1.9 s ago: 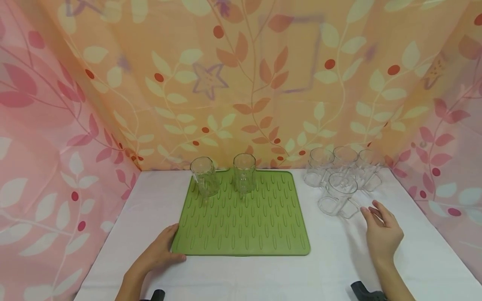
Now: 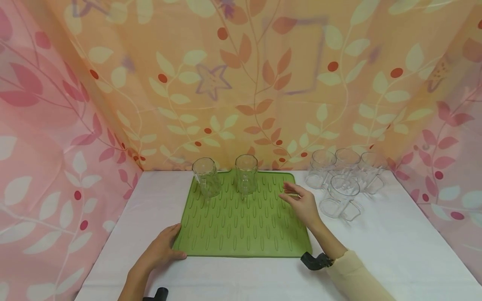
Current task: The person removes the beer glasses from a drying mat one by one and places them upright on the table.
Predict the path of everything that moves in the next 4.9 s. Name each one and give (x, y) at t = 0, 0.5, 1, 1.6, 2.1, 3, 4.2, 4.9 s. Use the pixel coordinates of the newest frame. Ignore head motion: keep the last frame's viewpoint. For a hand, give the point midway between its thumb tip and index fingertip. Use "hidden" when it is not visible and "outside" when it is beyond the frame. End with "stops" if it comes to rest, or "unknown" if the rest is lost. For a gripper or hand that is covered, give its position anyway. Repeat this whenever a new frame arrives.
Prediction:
clear glass beer mug: (246, 175) (246, 175) (246, 175) (246, 173) (249, 173) (257, 175) (264, 181) (267, 189)
right hand: (281, 189) (259, 188) (246, 188) (239, 189) (248, 187) (270, 181) (283, 185) (289, 193)

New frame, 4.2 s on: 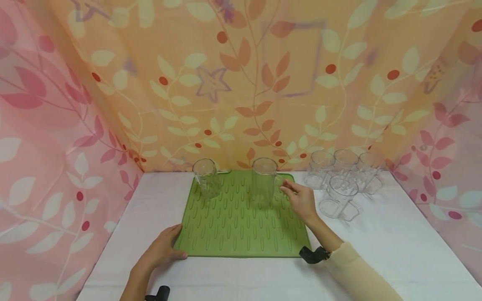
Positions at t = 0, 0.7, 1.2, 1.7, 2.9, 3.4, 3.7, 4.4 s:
clear glass beer mug: (264, 181) (267, 190) (265, 194) (264, 192) (258, 192) (256, 191) (255, 193) (253, 198)
left hand: (182, 243) (182, 242) (182, 243) (181, 243) (180, 232) (193, 215) (203, 210) (221, 198)
right hand: (282, 185) (288, 194) (287, 197) (285, 197) (281, 199) (280, 201) (278, 201) (276, 206)

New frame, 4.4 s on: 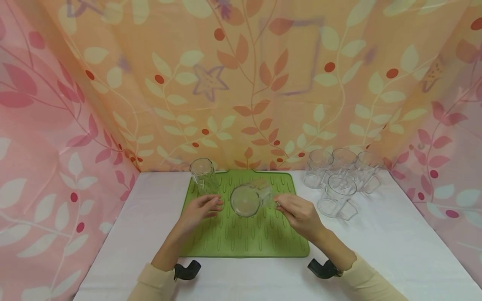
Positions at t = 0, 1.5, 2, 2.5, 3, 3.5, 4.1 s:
clear glass beer mug: (251, 198) (245, 209) (246, 209) (246, 209) (244, 206) (242, 203) (246, 208)
left hand: (219, 198) (242, 197) (244, 199) (243, 200) (239, 197) (238, 199) (241, 204)
right hand: (274, 206) (268, 216) (268, 216) (266, 219) (266, 215) (270, 206) (276, 200)

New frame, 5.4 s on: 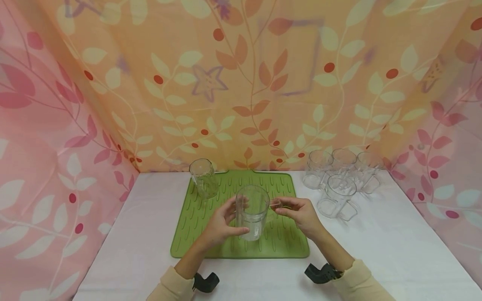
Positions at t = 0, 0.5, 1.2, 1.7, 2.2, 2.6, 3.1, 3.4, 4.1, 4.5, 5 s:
clear glass beer mug: (252, 212) (253, 211) (255, 209) (262, 200) (280, 186) (298, 174) (322, 164) (338, 161) (370, 162) (384, 165) (387, 173)
left hand: (246, 213) (246, 213) (249, 210) (242, 212) (223, 212) (209, 215) (194, 222) (188, 225) (181, 232) (182, 238) (181, 241)
right hand: (273, 207) (275, 206) (278, 203) (287, 196) (307, 185) (324, 177) (351, 170) (365, 168) (400, 171) (413, 177) (415, 187)

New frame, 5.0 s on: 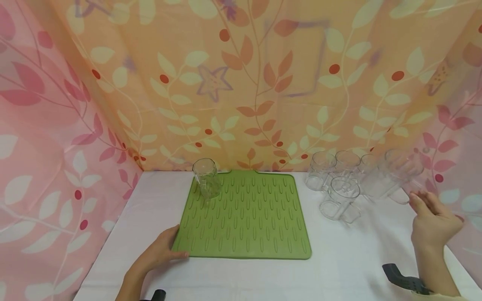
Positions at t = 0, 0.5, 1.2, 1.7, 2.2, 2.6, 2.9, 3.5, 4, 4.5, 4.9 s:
clear glass beer mug: (391, 176) (383, 187) (368, 197) stops
right hand: (419, 190) (410, 201) (389, 210) (382, 211) (381, 214) (391, 211) (391, 205) (351, 193) (296, 191) (263, 191) (244, 189)

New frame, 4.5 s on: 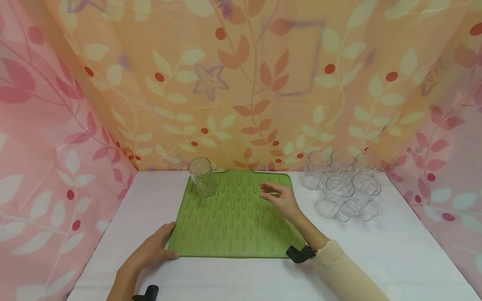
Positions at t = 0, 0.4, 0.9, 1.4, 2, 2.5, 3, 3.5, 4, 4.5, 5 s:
clear glass beer mug: (203, 177) (203, 177) (203, 177) (203, 177) (200, 176) (202, 177) (206, 175) (209, 175) (212, 177) (216, 182) (226, 184)
right hand: (259, 190) (241, 188) (217, 193) (201, 195) (194, 195) (198, 194) (207, 189) (217, 182) (223, 180) (230, 180) (243, 181)

